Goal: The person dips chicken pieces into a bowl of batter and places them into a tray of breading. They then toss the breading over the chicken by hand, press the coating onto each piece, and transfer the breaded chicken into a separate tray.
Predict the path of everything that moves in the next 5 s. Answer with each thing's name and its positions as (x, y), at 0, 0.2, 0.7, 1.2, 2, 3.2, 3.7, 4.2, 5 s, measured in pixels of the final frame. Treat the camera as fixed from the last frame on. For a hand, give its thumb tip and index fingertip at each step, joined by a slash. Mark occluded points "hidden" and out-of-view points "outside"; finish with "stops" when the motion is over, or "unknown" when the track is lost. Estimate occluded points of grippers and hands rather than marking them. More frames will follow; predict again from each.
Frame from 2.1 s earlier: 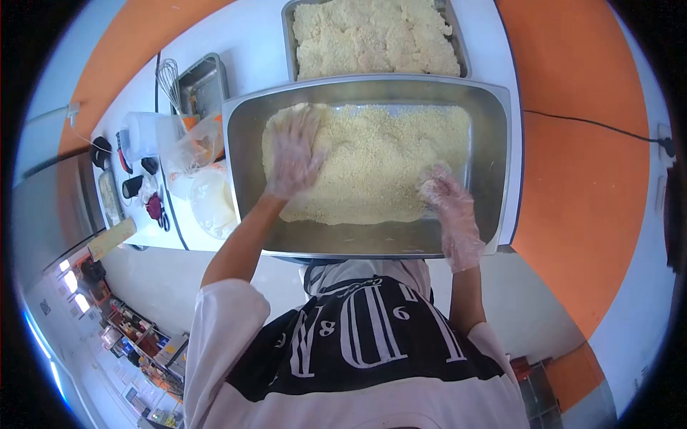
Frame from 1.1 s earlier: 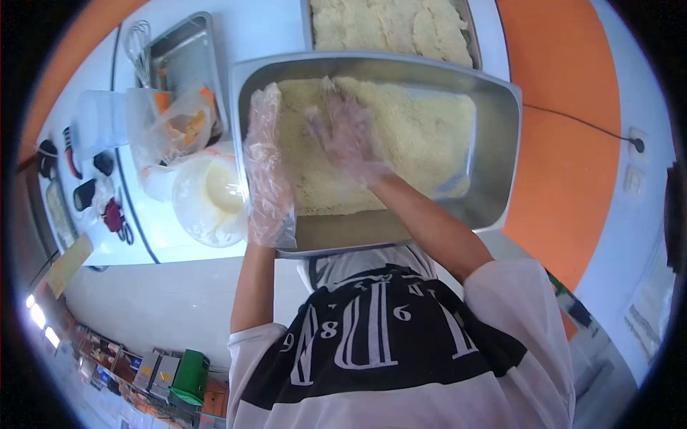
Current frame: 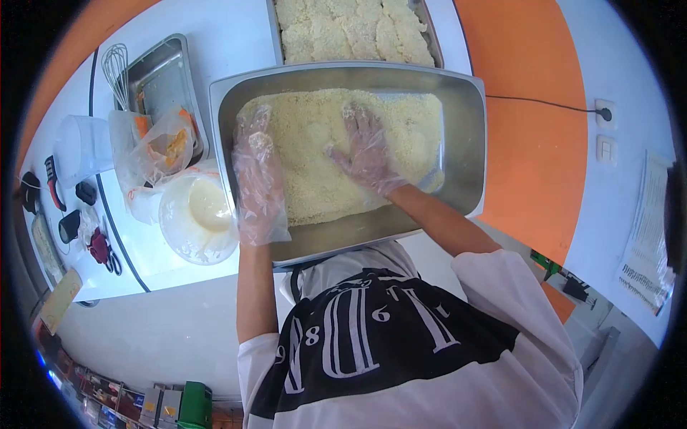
left hand: (256, 162)/(260, 140) (263, 160)/(264, 136) (265, 161)/(263, 134) (262, 161)/(260, 135) (404, 118)/(406, 99) (435, 193)/(427, 195) (423, 174)/(414, 151) (421, 176)/(426, 137) (315, 147)/(315, 114)
right hand: (327, 148)/(349, 106) (331, 142)/(351, 104) (355, 132)/(365, 101) (375, 135)/(389, 104) (440, 94)/(437, 92) (431, 189)/(431, 168) (444, 154)/(447, 141) (466, 166)/(464, 154) (337, 163)/(337, 119)

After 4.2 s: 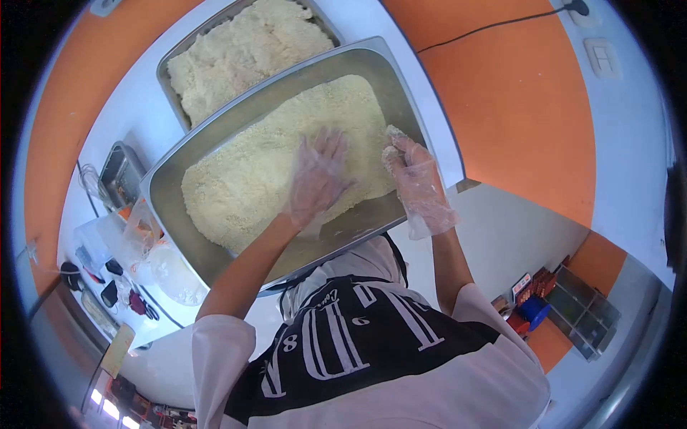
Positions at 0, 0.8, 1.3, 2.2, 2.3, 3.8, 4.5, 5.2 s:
left hand: (355, 177)/(343, 134) (241, 190)/(228, 163) (231, 204)/(200, 193) (222, 217)/(191, 214) (230, 222)/(200, 225) (351, 199)/(355, 170) (304, 166)/(294, 135) (266, 272)/(275, 261)
right hand: (392, 152)/(391, 137) (261, 198)/(248, 158) (249, 208)/(232, 173) (250, 166)/(237, 147) (267, 156)/(253, 138) (295, 148)/(289, 105) (284, 184)/(286, 143) (247, 175)/(304, 126)

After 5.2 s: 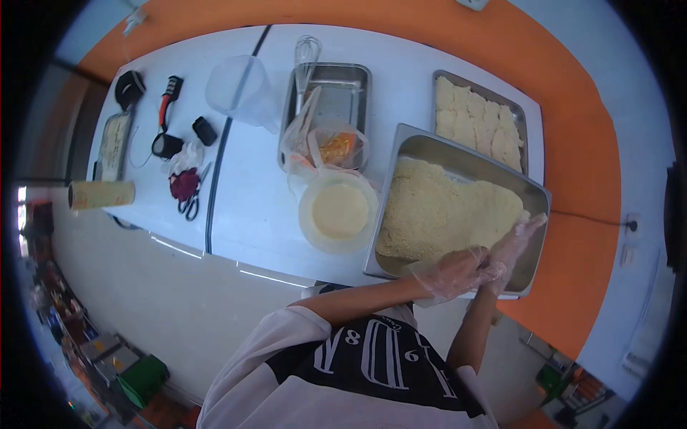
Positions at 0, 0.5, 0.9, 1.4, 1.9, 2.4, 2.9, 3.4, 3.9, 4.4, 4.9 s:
orange marinated chicken piece: (338, 148) (338, 148) (338, 148) (338, 148) (338, 148) (341, 146) (345, 143) (349, 140) (353, 145) (345, 137) (347, 138)
left hand: (489, 267)/(482, 266) (488, 262)/(478, 261) (492, 274)/(490, 275) (505, 232)/(495, 210) (417, 251)/(429, 239) (302, 256)/(336, 247) (277, 193)/(312, 179) (274, 145)/(297, 132) (323, 133)/(345, 127) (354, 141)/(336, 122) (351, 146)/(328, 128)
right hand: (522, 213)/(542, 214) (532, 215)/(560, 226) (530, 218)/(551, 209) (488, 240)/(488, 223) (416, 163)/(415, 155) (302, 154)/(300, 149) (320, 150)/(322, 141) (351, 132)/(344, 128) (362, 142)/(352, 126) (377, 140)/(375, 134) (364, 130)/(369, 129)

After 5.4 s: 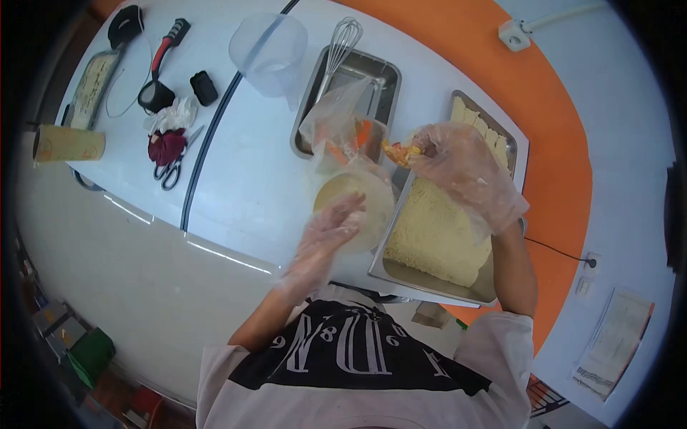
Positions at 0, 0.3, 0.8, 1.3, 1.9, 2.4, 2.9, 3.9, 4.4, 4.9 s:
orange marinated chicken piece: (401, 153) (345, 224) (339, 216) (338, 211) (342, 222) (336, 226) (344, 203) (365, 195) (330, 235) (423, 212)
left hand: (357, 218)/(355, 190) (250, 187)/(269, 163) (301, 219)/(302, 182) (310, 222)/(312, 178) (296, 232)/(294, 185) (243, 251)/(239, 186) (263, 240)/(262, 177) (215, 215)/(220, 170) (268, 221)/(263, 186) (246, 230)/(236, 199)
right hand: (420, 159)/(417, 152) (361, 213)/(363, 206) (341, 207)/(346, 208) (349, 202)/(350, 199) (343, 220)/(346, 218) (341, 227)/(345, 222) (350, 206)/(354, 196) (378, 190)/(382, 187) (342, 235)/(343, 228) (439, 222)/(442, 210)

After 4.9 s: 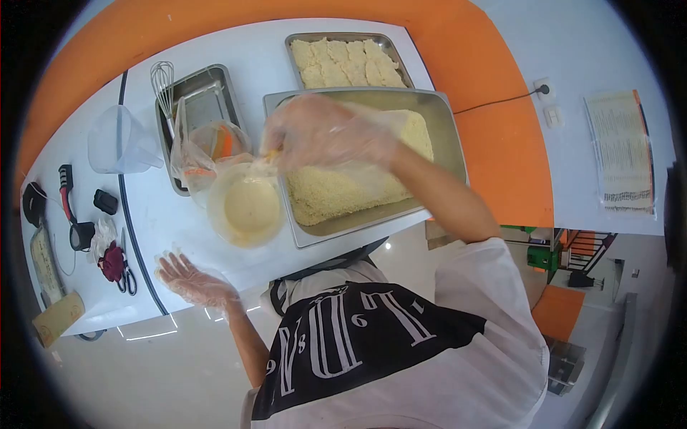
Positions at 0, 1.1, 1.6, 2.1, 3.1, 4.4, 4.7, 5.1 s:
orange marinated chicken piece: (264, 166) (416, 146) (416, 146) hidden hidden hidden hidden hidden
left hand: (172, 282)/(159, 265) (405, 121)/(389, 107) (401, 120)/(398, 111) (398, 177)/(404, 180) (374, 178)/(356, 168) (356, 189)/(345, 178) (357, 185)/(346, 175) (358, 175)/(346, 168)
right hand: (276, 164)/(278, 150) (432, 119)/(424, 114) (419, 108)/(410, 118) (431, 151)/(425, 154) (390, 135)/(389, 122) (383, 138)/(389, 121) (387, 130)/(395, 117) (387, 143)/(393, 118)

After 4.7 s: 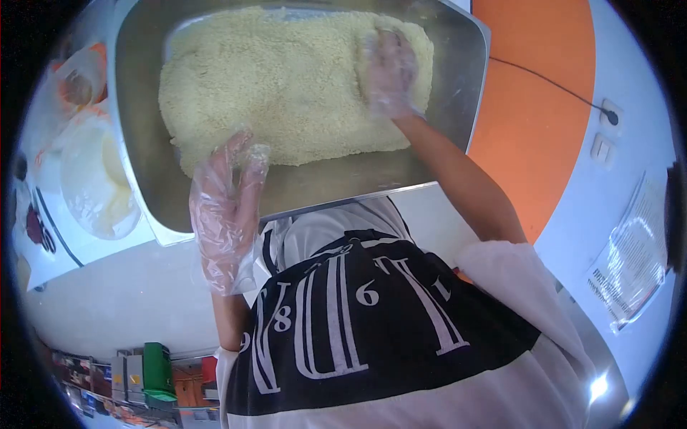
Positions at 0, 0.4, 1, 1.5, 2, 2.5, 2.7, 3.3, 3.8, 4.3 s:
left hand: (252, 157)/(237, 131) (255, 139)/(241, 116) (385, 38)/(372, 22) (404, 4)/(387, 3) (193, 92)/(219, 64) (202, 201)/(196, 147) (208, 220)/(205, 147) (228, 207)/(214, 155) (234, 202)/(219, 159) (306, 133)/(293, 107)
right hand: (367, 44)/(390, 28) (358, 65)/(385, 29) (431, 100)/(412, 107) (418, 23)/(403, 29) (356, 51)/(371, 17) (356, 70)/(369, 39) (360, 73)/(379, 45) (368, 73)/(368, 42) (385, 98)/(369, 60) (433, 110)/(424, 83)

